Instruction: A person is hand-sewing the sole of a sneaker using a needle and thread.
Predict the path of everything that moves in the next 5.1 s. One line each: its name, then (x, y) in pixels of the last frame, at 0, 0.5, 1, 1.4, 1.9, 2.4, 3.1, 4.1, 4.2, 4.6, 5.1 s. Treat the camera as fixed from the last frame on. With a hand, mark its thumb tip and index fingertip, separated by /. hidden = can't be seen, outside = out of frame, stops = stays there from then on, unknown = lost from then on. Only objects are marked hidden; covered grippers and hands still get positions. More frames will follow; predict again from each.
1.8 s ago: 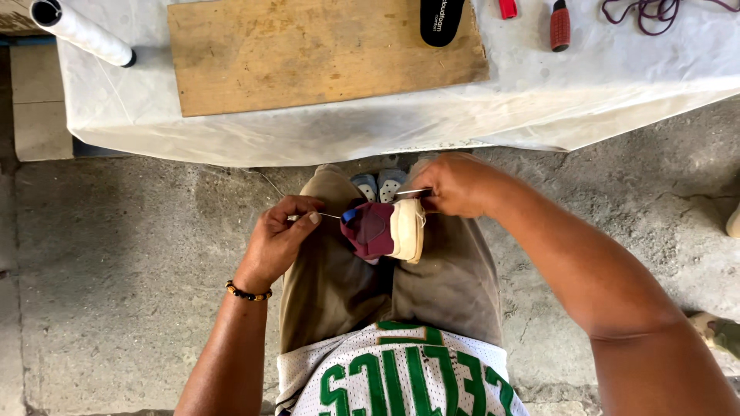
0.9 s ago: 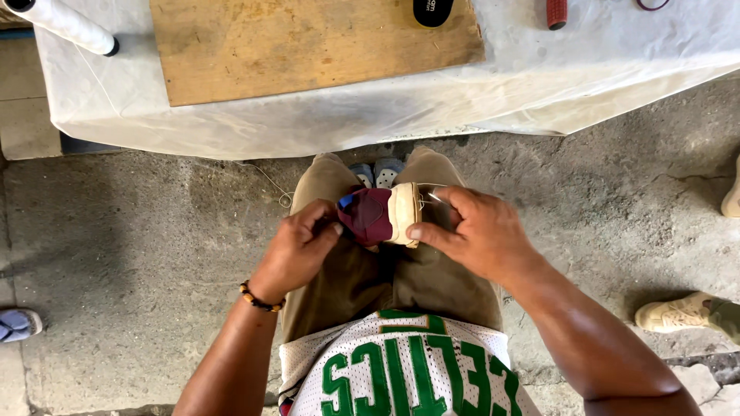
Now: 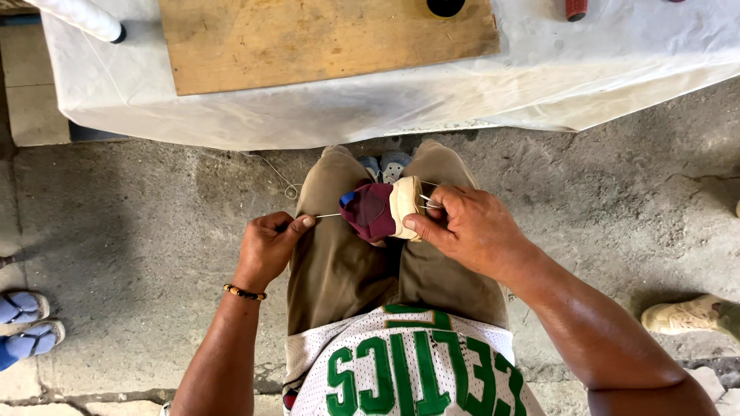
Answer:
maroon sneaker with cream sole: (382, 211) (384, 211) (395, 208) (402, 209) (389, 209) (388, 211) (402, 210) (406, 196) (406, 196) (415, 196) (409, 200)
wooden-handled stitching awl: (438, 206) (519, 210) (471, 208) (499, 228) (488, 224) (490, 232) (487, 218) (483, 197) (487, 194) (482, 192) (480, 191)
white sewing thread: (425, 203) (446, 195) (315, 194) (315, 194) (315, 194) (315, 194) (315, 194) (315, 194) (315, 194) (298, 192) (340, 207)
left hand: (306, 219)/(297, 239) (310, 210)/(295, 197) (392, 226)/(385, 228) (408, 222)/(407, 213) (388, 221)/(394, 198) (386, 226)/(396, 188) (407, 225)/(414, 198) (423, 220)/(413, 219) (426, 228)/(413, 218) (397, 221)/(374, 187) (326, 187)/(326, 180)
right hand: (409, 222)/(439, 220) (492, 186)/(488, 178) (439, 220)/(437, 174) (480, 199)/(480, 160) (491, 244)/(472, 210) (493, 248)/(471, 219) (515, 240)/(481, 213) (476, 197)/(464, 195) (477, 196)/(465, 191) (491, 204)/(484, 196) (488, 197)/(491, 193)

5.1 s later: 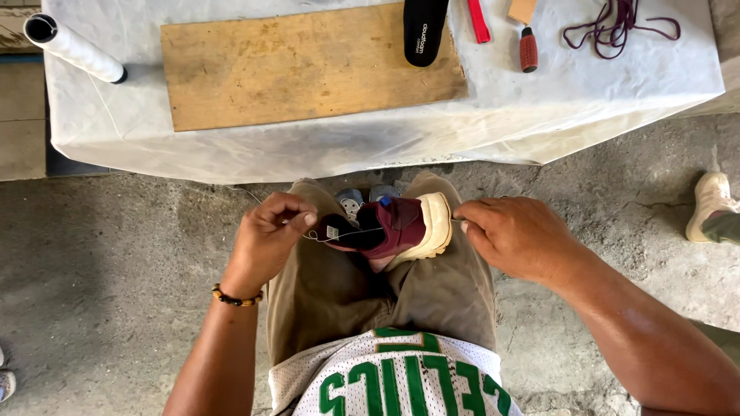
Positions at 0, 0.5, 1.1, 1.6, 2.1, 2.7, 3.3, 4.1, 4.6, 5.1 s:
wooden-handled stitching awl: (459, 220) (461, 223) (454, 230) (453, 232) (458, 229) (441, 223) (444, 229) (454, 223) (453, 225) (452, 230)
white sewing thread: (330, 237) (349, 212) (305, 225) (307, 224) (309, 219) (431, 208) (431, 228) (426, 222) (427, 224) (430, 228)
left hand: (317, 218)/(317, 211) (328, 217)/(332, 212) (390, 235)/(398, 242) (396, 243)/(392, 254) (389, 237)/(388, 245) (310, 226)/(299, 242) (273, 222)/(262, 240) (344, 238)/(342, 190) (349, 241)/(350, 202) (353, 246)/(350, 202)
right hand: (466, 224)/(468, 221) (465, 227)/(469, 226) (456, 242)/(467, 242) (449, 238)/(469, 240) (447, 239)/(461, 241) (406, 236)/(435, 231) (407, 234)/(431, 241) (451, 222)/(441, 215) (448, 225)/(435, 218) (446, 232)/(435, 226)

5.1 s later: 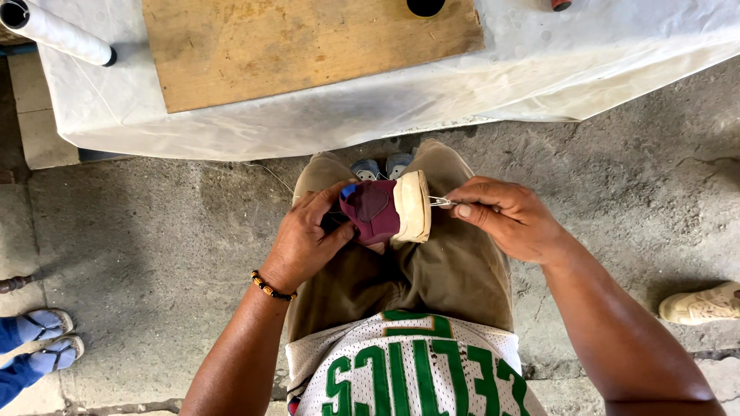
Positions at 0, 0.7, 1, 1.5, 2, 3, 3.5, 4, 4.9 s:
maroon sneaker with cream sole: (385, 209) (384, 210) (391, 227) (376, 234) (376, 234) (376, 234) (376, 234) (376, 234) (380, 216)
wooden-handled stitching awl: (462, 205) (506, 213) (576, 163) (504, 186) (731, 41) (577, 159) (477, 202) (512, 220) (441, 204)
white sewing thread: (439, 202) (461, 193) (479, 157) (454, 166) (474, 150) (484, 167) (439, 190) (447, 204) (438, 202)
left hand: (356, 224)/(351, 178) (329, 200)/(340, 162) (435, 199)/(436, 175) (475, 133)/(463, 153) (435, 155)/(431, 153) (502, 45)/(486, 61) (330, 205)/(339, 181) (280, 216)/(284, 232) (320, 222)/(310, 240)
right hand: (455, 207)/(444, 201) (501, 206)/(482, 207) (585, 149)/(535, 140) (465, 197)/(466, 190) outside/(671, 6) (565, 136)/(551, 133) (458, 202)/(449, 169) (514, 213)/(507, 243) (411, 221)/(441, 217)

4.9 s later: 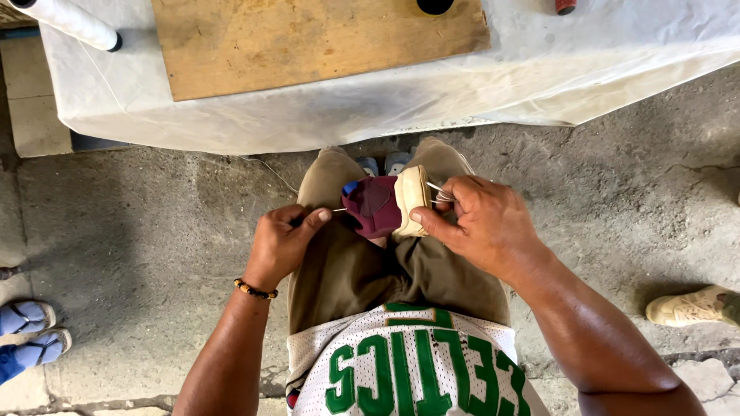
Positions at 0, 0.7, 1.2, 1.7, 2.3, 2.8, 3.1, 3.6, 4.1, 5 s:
maroon sneaker with cream sole: (386, 205) (384, 204) (392, 200) (392, 199) (400, 199) (416, 195) (421, 192) (418, 185) (411, 191) (418, 194)
wooden-handled stitching awl: (446, 195) (473, 179) (485, 231) (480, 229) (487, 227) (492, 210) (484, 203) (462, 194) (488, 191) (469, 194)
white sewing thread: (439, 196) (452, 179) (465, 177) (465, 177) (465, 177) (465, 177) (465, 177) (465, 177) (465, 177) (311, 198)
left hand: (323, 213)/(312, 231) (322, 191)/(306, 164) (408, 223)/(402, 163) (406, 222)/(401, 163) (416, 224)/(409, 164) (434, 223)/(437, 158) (439, 222)/(441, 155) (441, 215)/(443, 145) (387, 227)/(377, 161) (401, 198)/(408, 207)
right hand: (416, 211)/(446, 208) (461, 183)/(467, 154) (492, 250)/(472, 216) (484, 243)/(464, 216) (495, 243)/(470, 214) (518, 229)/(489, 201) (504, 221)/(478, 199) (462, 207)/(473, 211) (479, 190)/(469, 189) (467, 206)/(482, 203)

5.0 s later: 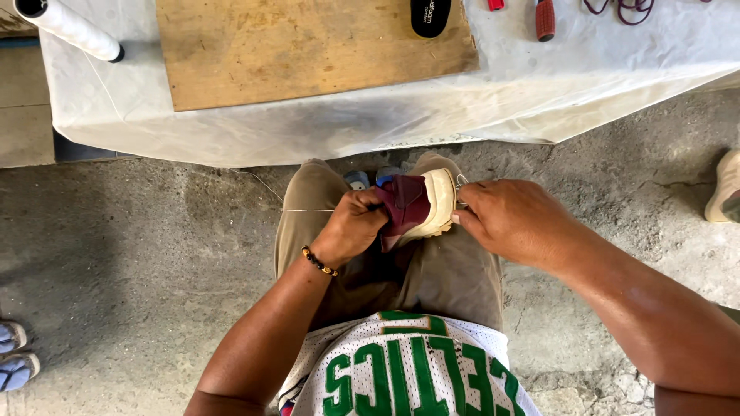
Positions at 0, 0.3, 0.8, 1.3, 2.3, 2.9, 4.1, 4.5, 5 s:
maroon sneaker with cream sole: (413, 206) (411, 209) (410, 206) (395, 212) (372, 211) (373, 210) (379, 209) (386, 205) (388, 221)
wooden-handled stitching awl: (462, 206) (462, 210) (501, 212) (556, 217) (446, 201) (445, 200) (463, 211) (484, 220) (713, 145)
white sewing thread: (308, 209) (307, 208) (464, 192) (488, 202) (423, 204) (424, 205) (445, 197) (452, 190) (569, 81)
left hand: (396, 210)/(404, 218) (393, 220)/(403, 226) (389, 218)/(400, 217) (361, 217)/(376, 204) (297, 200)/(294, 188) (334, 215)/(335, 207) (377, 241)/(369, 234) (388, 227)/(382, 231) (379, 162)/(388, 155)
right hand: (461, 217)/(475, 214) (459, 218)/(472, 216) (451, 224)/(503, 218) (562, 199)/(540, 212) (448, 203)/(440, 197) (448, 201)/(440, 195) (469, 213)/(459, 204) (474, 203)/(458, 209) (734, 100)/(673, 89)

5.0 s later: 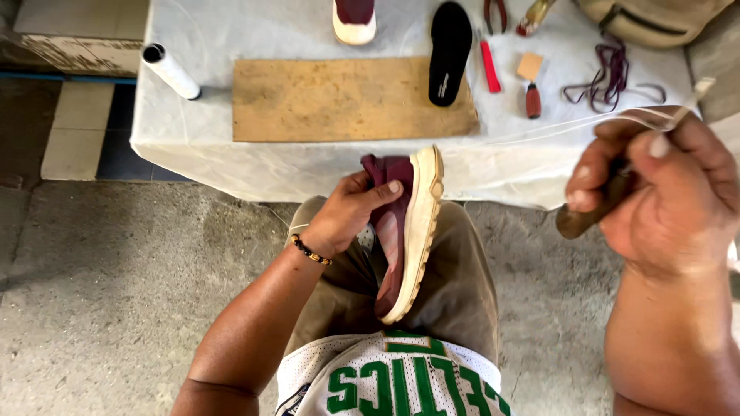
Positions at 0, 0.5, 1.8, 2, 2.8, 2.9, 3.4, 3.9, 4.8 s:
maroon sneaker with cream sole: (402, 231) (387, 248) (368, 250) (376, 254) (359, 249) (363, 247) (350, 251) (358, 254) (370, 228)
wooden-handled stitching awl: (630, 168) hidden (587, 172) (604, 172) (480, 224) (437, 197) (526, 194) (590, 206) (626, 160)
white sewing thread: (543, 132) (585, 111) (499, 164) (500, 169) (427, 205) (410, 195) (455, 204) (491, 182) (512, 137)
left hand: (398, 185)/(405, 182) (390, 185)/(388, 189) (359, 201)/(367, 196) (364, 204)/(373, 199) (352, 190)/(351, 198) (354, 190)/(354, 198) (338, 199)/(345, 195) (342, 199)/(348, 196) (350, 184)/(351, 189)
right hand: (639, 139)/(602, 131) outside/(733, 104) (576, 171)/(581, 169) (597, 181)/(604, 186) (468, 221)/(461, 214) (423, 203)/(424, 179) (510, 190)/(510, 182) (584, 175)/(576, 176) (685, 151)/(630, 114)

